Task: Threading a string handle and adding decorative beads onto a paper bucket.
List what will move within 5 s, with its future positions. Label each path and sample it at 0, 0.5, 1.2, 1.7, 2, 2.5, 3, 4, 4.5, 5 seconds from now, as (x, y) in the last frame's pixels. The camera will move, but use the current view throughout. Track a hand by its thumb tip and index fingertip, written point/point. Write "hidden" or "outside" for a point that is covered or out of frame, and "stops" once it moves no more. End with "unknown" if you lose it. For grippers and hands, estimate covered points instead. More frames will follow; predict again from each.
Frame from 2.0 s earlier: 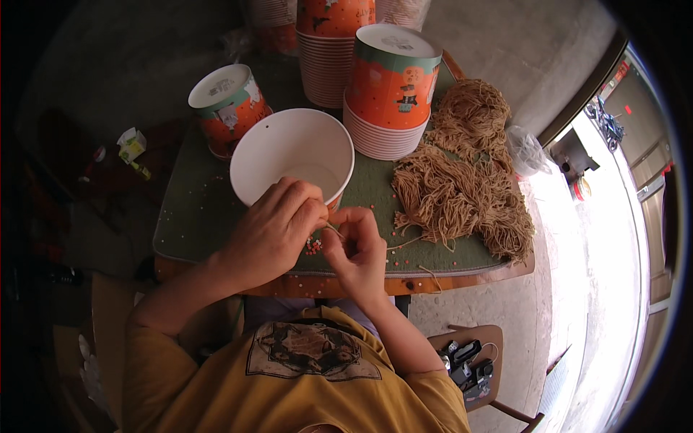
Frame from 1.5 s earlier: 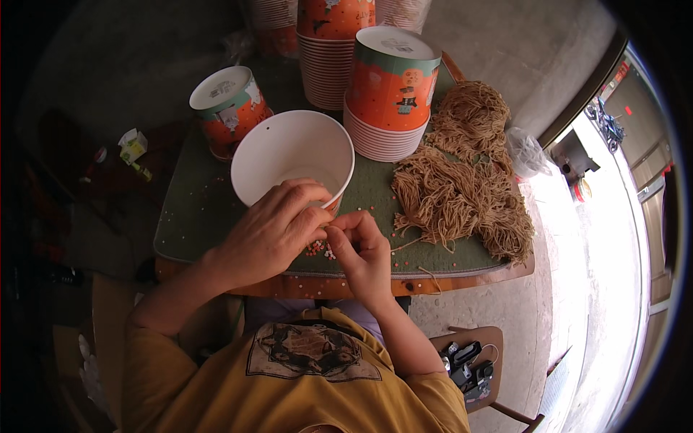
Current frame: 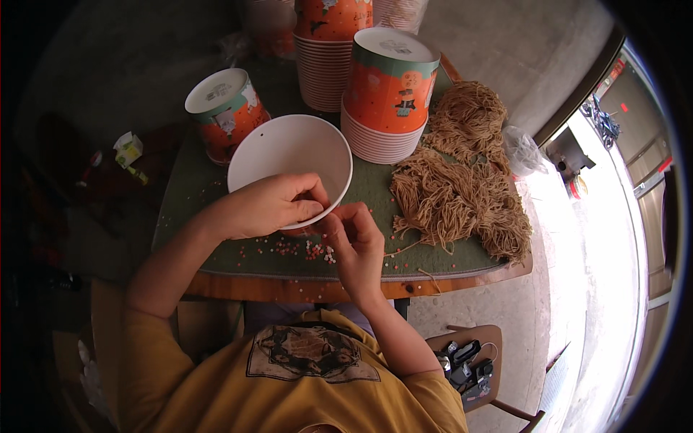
piece of jute string: (328, 214) (323, 200) (335, 171) (326, 161) (324, 153) (342, 163) (354, 165) (351, 178) (347, 189) (343, 193)
left hand: (323, 205)/(325, 210) (315, 184)/(307, 186) (338, 195)/(340, 192) (323, 173)/(327, 180) (320, 164)/(323, 170) (343, 176)/(344, 186) (347, 171)/(345, 183) (343, 179)/(352, 164) (336, 193)/(346, 180) (330, 198)/(329, 184)
right hand: (327, 219)/(332, 223) (357, 201)/(360, 195) (341, 176)/(329, 180) (350, 198)/(344, 202) (323, 225)/(316, 230) (344, 143)/(346, 151) (359, 184)/(366, 174) (352, 191)/(361, 185) (352, 192)/(359, 191) (346, 197)/(354, 195)

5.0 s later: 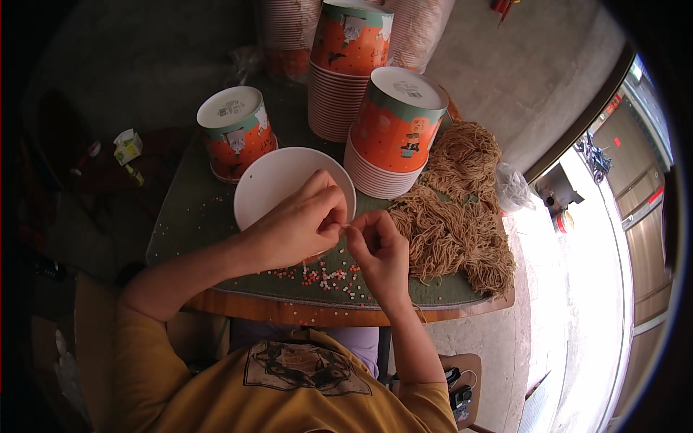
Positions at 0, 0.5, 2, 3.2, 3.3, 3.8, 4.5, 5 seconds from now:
left hand: (333, 230)/(335, 218) (336, 225)/(341, 218) (348, 219)/(343, 207) (331, 230)/(330, 229) (327, 223)/(328, 219) (333, 235)/(335, 224) (342, 233)/(340, 226) (332, 226)/(335, 222)
right hand: (348, 230)/(355, 229) (345, 233)/(355, 230) (355, 228)/(361, 223) (341, 237)/(349, 237) (342, 237)/(350, 237) (345, 241)/(350, 238) (346, 239)/(355, 229) (348, 252)/(356, 249)

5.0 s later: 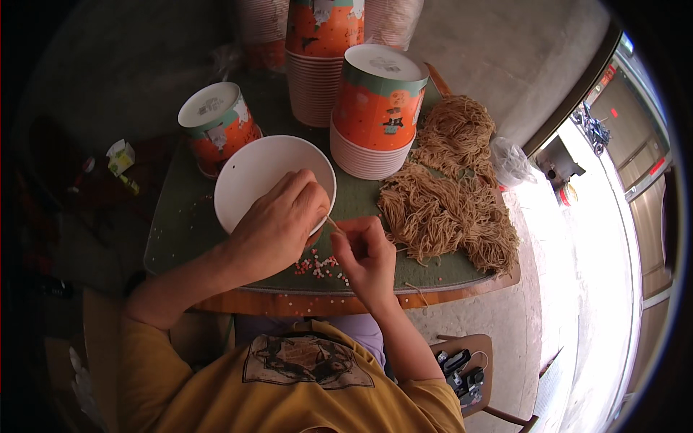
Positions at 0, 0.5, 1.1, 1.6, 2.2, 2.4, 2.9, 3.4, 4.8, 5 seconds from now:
orange paper bucket: (275, 187) (274, 182) (274, 187) (298, 163) (276, 160) (280, 167) (274, 186) stops
piece of jute string: (334, 224) (323, 239) (302, 258) (276, 253) (278, 253) (290, 231) (318, 179) (332, 181) (318, 171) (318, 171)
left hand: (316, 212)/(317, 207) (312, 222)/(323, 208) (298, 247)/(307, 253) (270, 211)/(277, 215) (315, 214)/(308, 173) (267, 184)/(258, 189) (227, 233)/(221, 228) (311, 272)/(308, 279) (282, 239)/(281, 225) (283, 238)/(282, 222)
right hand: (336, 237)/(344, 233) (330, 247)/(326, 251) (297, 297)/(298, 293) (281, 305)/(290, 307) (296, 318)/(293, 310) (398, 249)/(374, 271) (366, 182)/(361, 197) (369, 203)/(353, 209) (308, 237)/(316, 239) (305, 235)/(315, 237)

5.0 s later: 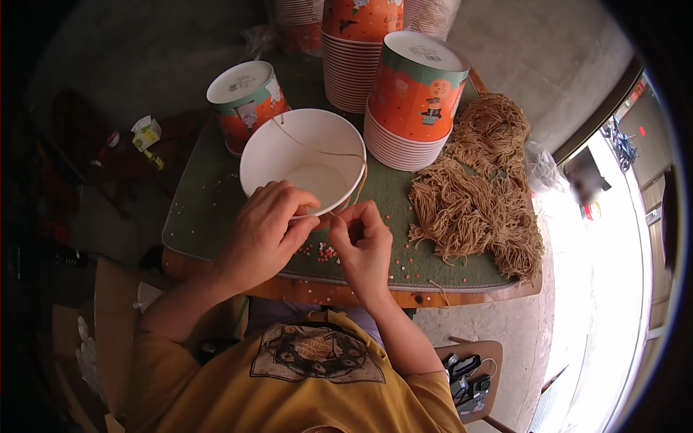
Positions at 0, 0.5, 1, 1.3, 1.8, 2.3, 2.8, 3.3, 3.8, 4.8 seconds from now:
piece of jute string: (352, 156) (350, 153) (347, 155) (347, 156) (350, 180) (359, 179) (345, 199) (356, 178) (322, 190) (347, 205)
left hand: (309, 222)/(311, 205) (318, 202)/(315, 204) (333, 205)/(346, 178) (336, 191)/(339, 184) (351, 206)/(352, 210) (354, 197)/(355, 203) (347, 198)/(355, 201) (342, 202)/(349, 192) (338, 200)/(347, 189) (335, 209)/(333, 200)
right hand: (332, 221)/(342, 224) (332, 215)/(340, 215) (337, 192)/(336, 195) (366, 194)/(367, 189) (357, 189)/(362, 183) (358, 210)/(369, 207) (348, 218)/(350, 211) (371, 204)/(373, 196) (346, 212)/(353, 212) (348, 216)/(357, 210)

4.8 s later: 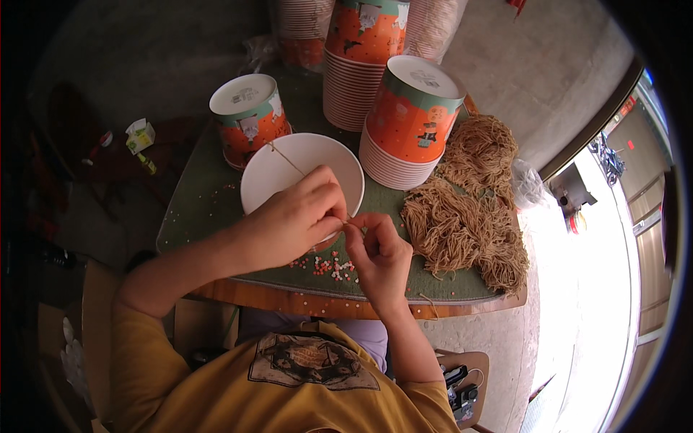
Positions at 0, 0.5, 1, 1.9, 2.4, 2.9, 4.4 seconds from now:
piece of jute string: (346, 222) (305, 176) (301, 172) (344, 204) (342, 203) (343, 204) (324, 219)
left hand: (335, 226)/(334, 217) (330, 224)/(331, 216) (324, 220)/(340, 208) (335, 217)/(334, 195) (336, 215)/(335, 195) (335, 218)/(335, 197) (306, 257)/(300, 243)
right hand: (346, 232)/(355, 226) (342, 230)/(348, 225) (341, 229)/(349, 225) (352, 222)/(359, 217) (352, 234)/(351, 222) (349, 230)/(354, 221) (341, 269)/(352, 260)

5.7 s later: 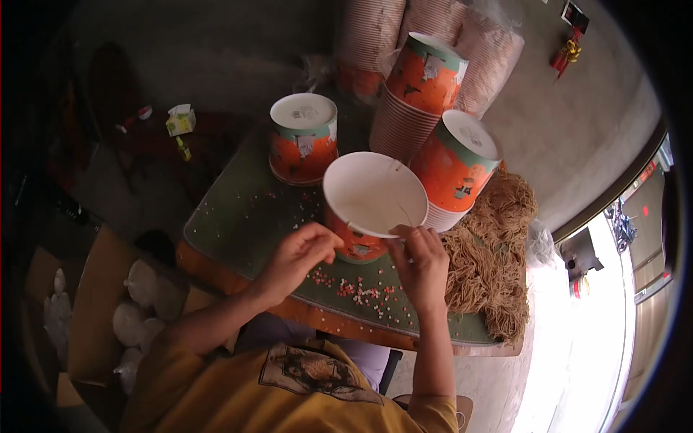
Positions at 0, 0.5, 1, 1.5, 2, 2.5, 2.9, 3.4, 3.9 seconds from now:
orange paper bucket: (371, 207) (312, 86) (299, 119) (297, 130) stops
piece of jute string: (405, 211) (327, 168) (334, 169) (333, 177) (333, 177) (333, 177) (333, 177) hidden hidden
orange paper bucket: (457, 161) (457, 161) (457, 161) (457, 161) (454, 149) (506, 118) (463, 208) (384, 203) (362, 184)
left hand: (332, 245)/(339, 245) (279, 128)/(254, 63) (281, 136)/(263, 99) (267, 154)/(252, 119) (401, 212)/(420, 179) (403, 185)/(408, 159) (416, 207)/(430, 203) (364, 181)/(373, 175) (359, 206)/(363, 193)
right hand: (393, 242)/(398, 226) (372, 86)/(366, 86) (339, 111)/(336, 118) (354, 139)/(364, 122) (475, 117)/(480, 118) (552, 140)/(559, 131) (495, 273)/(494, 277) (393, 258)/(402, 259) (380, 244)/(402, 213)

